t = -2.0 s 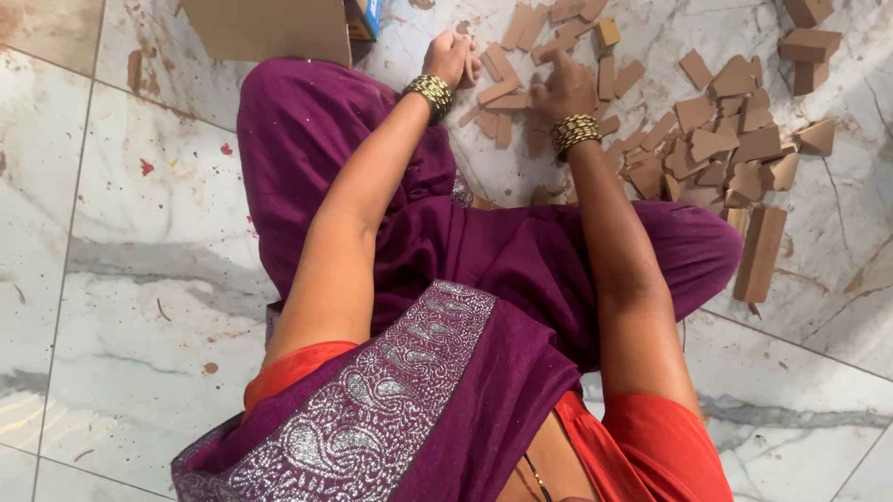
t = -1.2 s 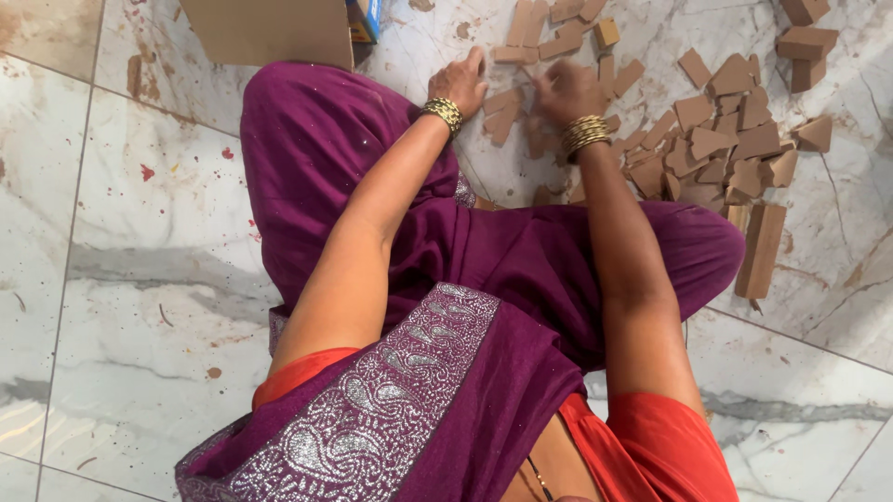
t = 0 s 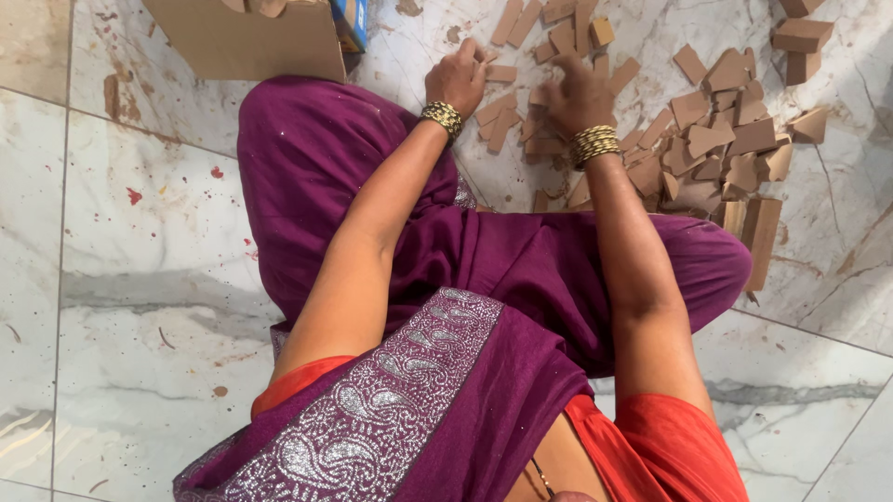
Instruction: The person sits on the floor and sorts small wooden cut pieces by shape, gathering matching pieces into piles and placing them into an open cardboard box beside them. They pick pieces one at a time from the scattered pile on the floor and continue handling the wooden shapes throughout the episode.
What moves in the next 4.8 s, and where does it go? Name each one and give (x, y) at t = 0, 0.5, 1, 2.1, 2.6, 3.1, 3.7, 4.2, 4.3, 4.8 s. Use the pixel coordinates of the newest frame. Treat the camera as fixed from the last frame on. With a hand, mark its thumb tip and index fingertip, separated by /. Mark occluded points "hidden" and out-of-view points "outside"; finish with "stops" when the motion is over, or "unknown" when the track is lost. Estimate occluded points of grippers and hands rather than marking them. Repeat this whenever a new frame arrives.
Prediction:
handful of half-round wooden pieces: hidden hidden hidden hidden (492, 62) (524, 93) hidden hidden hidden hidden
left hand: (488, 59)/(482, 51) (502, 24)/(494, 24) outside/(575, 0) (523, 102)/(517, 78) (516, 58)/(500, 59) (523, 40)/(547, 66) unknown
right hand: (547, 85)/(556, 65) (528, 101)/(533, 94) (596, 61)/(603, 58) (558, 124)/(570, 114) (564, 94)/(574, 90) (595, 55)/(592, 39) (589, 65)/(586, 55) (607, 59)/(604, 54) (616, 58)/(613, 57) (519, 117)/(534, 112)

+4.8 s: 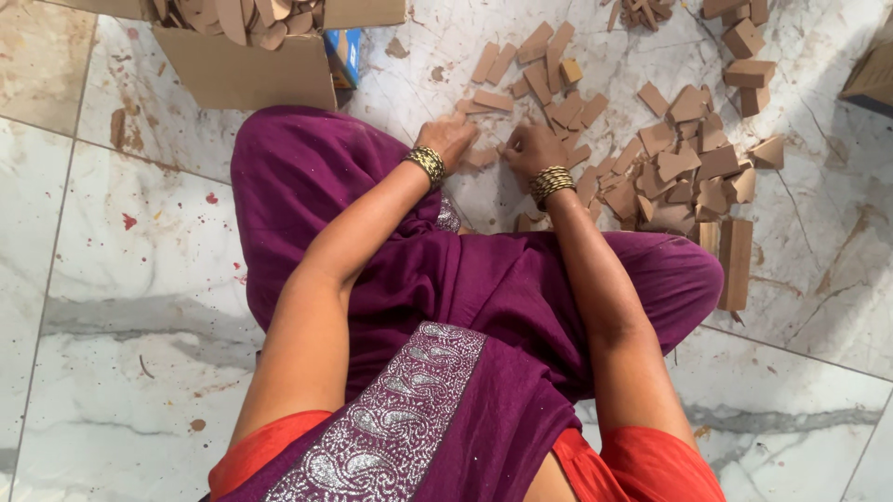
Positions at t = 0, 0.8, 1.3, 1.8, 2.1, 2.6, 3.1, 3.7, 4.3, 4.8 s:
left hand: (463, 148)/(469, 134) (461, 104)/(459, 94) (452, 156)/(440, 142) (449, 110)/(444, 112) (471, 108)/(468, 114) (495, 125)/(501, 123) (484, 130)/(489, 126) (488, 125)/(490, 124) (517, 112)/(503, 70) (507, 146)/(487, 73)
right hand: (502, 150)/(515, 146) (525, 152)/(534, 142) (590, 105)/(585, 86) (573, 129)/(592, 130) (577, 112)/(578, 107) (552, 142)/(557, 139) (551, 142)/(569, 139) (530, 124)/(543, 124) (577, 80)/(568, 86) (655, 29)/(648, 30)

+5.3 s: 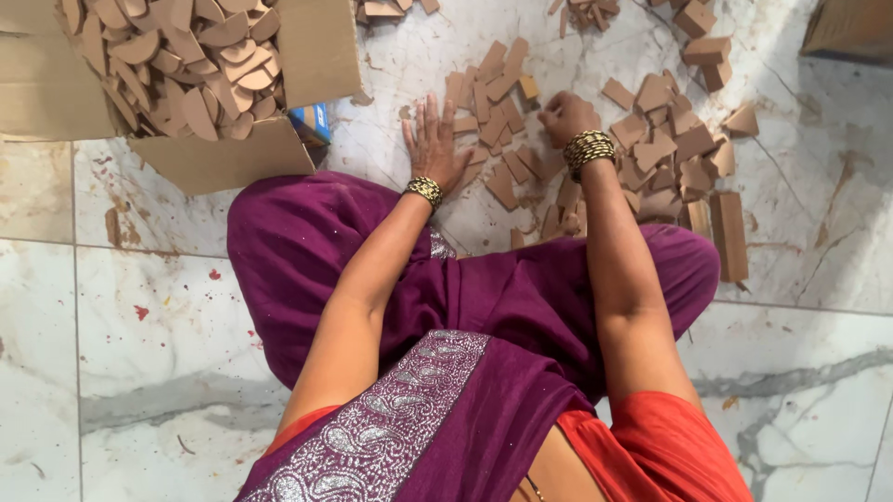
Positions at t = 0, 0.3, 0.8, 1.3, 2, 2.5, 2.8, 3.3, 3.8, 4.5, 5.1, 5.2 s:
handful of rectangular wooden pieces: hidden hidden hidden hidden hidden hidden hidden hidden (533, 121) (503, 121) (402, 13) (396, 5)
flat rectangular wooden piece: (463, 124) (463, 124) (463, 124) (463, 124) (463, 124) (463, 124) (463, 124) (431, 126) (421, 132) stops
left hand: (476, 150)/(450, 92) (482, 159)/(479, 122) (486, 186)/(483, 156) (462, 148)/(457, 140) (441, 136)/(438, 122) (472, 155)/(480, 144) (472, 154)/(478, 146) (467, 151)/(472, 122) (462, 140)/(469, 122) (493, 96)/(503, 98) outside outside
right hand: (538, 115)/(549, 108) (531, 169)/(538, 157) (506, 171)/(528, 158) (529, 134)/(542, 132) (536, 141)/(542, 123) (498, 179)/(514, 146) (496, 175)/(510, 140) (503, 165)/(508, 138) (547, 110)/(549, 102) (502, 127)/(511, 99) (503, 103)/(507, 84) (499, 102)/(504, 84)

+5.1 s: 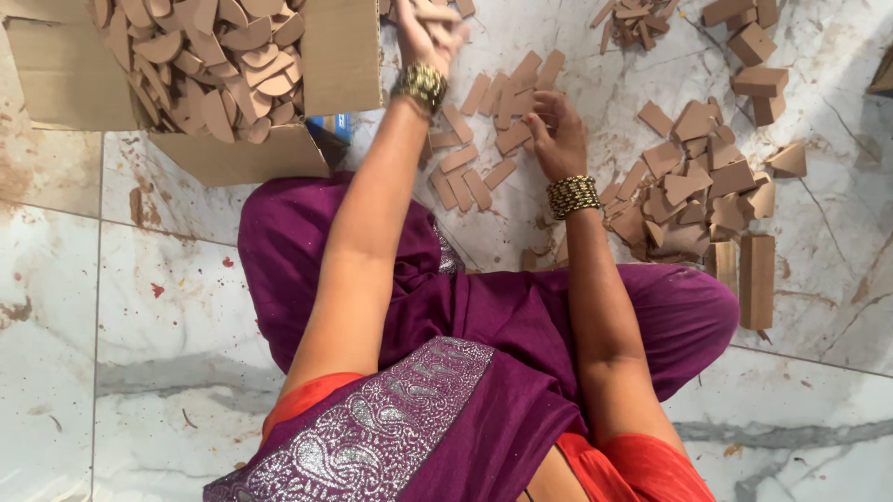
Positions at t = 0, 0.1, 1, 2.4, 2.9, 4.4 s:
small stack of wooden strips: hidden hidden (448, 134) (458, 160) (437, 130) (452, 121)
left hand: outside outside (465, 144)/(464, 140) (463, 175)/(455, 167) (462, 136)/(461, 135) (471, 113)/(467, 115)
right hand: (531, 116)/(538, 98) (528, 116)/(535, 97) (494, 171)/(499, 157) (503, 167)/(513, 153) (477, 176)/(492, 159) (396, 25)/(409, 54)

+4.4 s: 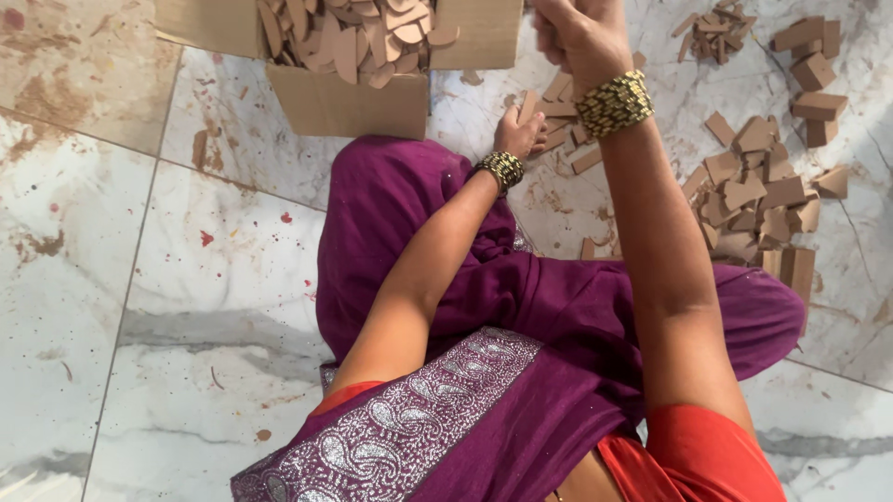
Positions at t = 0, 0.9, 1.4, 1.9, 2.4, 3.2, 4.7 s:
left hand: (548, 102)/(540, 104) (556, 128)/(560, 124) (545, 157)/(546, 135) (548, 168)/(554, 143) (553, 149)/(545, 136) (547, 162)/(576, 131) (559, 122)/(561, 126)
right hand: outside/(542, 22) (593, 137)/(595, 135) (586, 159)/(587, 142) (579, 154)/(582, 131) (632, 125)/(636, 125) (587, 146)/(604, 151) (574, 147)/(577, 148)

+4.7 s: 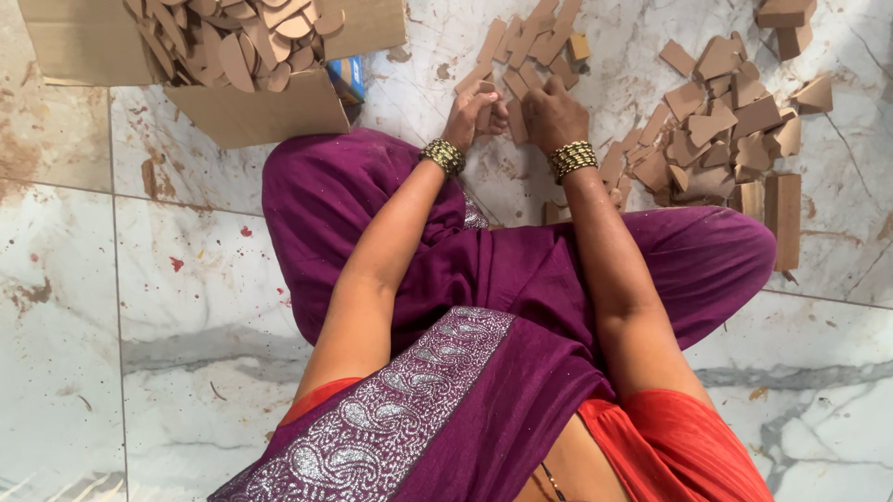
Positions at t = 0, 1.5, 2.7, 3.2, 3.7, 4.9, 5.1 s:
flat rectangular wooden piece: hidden (489, 128) (489, 128) (489, 128) (489, 128) (504, 107) (511, 112)
left hand: (498, 85)/(504, 87) outside (476, 72)/(476, 72) (493, 107)/(474, 83) (485, 104)/(477, 97) (506, 109)/(510, 76) (508, 115)/(516, 77)
right hand: (527, 106)/(530, 106) (561, 66)/(563, 58) (541, 105)/(567, 115) (533, 130)/(549, 122) (544, 89)/(552, 91) (526, 99)/(534, 81) (526, 109)/(540, 96)

